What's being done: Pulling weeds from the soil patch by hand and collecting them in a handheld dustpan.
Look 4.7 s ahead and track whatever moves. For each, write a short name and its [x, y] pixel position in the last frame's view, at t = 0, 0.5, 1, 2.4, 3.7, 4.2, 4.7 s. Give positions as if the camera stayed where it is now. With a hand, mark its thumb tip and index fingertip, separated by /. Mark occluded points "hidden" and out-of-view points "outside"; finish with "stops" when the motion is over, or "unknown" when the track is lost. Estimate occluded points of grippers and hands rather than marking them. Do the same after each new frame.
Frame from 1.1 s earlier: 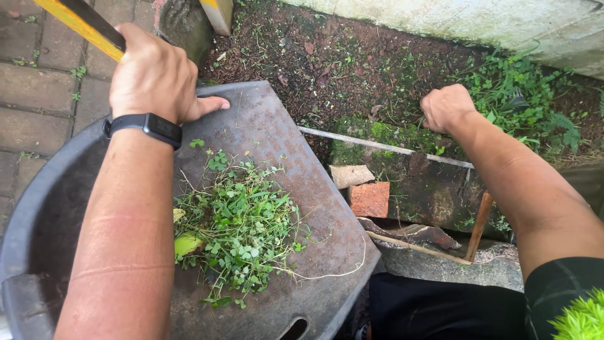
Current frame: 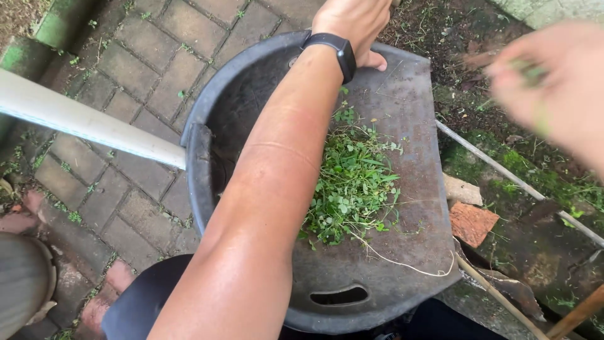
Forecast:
left hand: [381, 66]/[368, 3] [362, 80]/[322, 24] [357, 80]/[325, 26] [365, 80]/[325, 34] [364, 81]/[323, 35] [366, 82]/[325, 35] [378, 84]/[334, 30]
right hand: [495, 86]/[495, 79] [348, 215]/[359, 206] [360, 232]/[339, 193] [567, 156]/[591, 142] outside [596, 142]/outside unknown

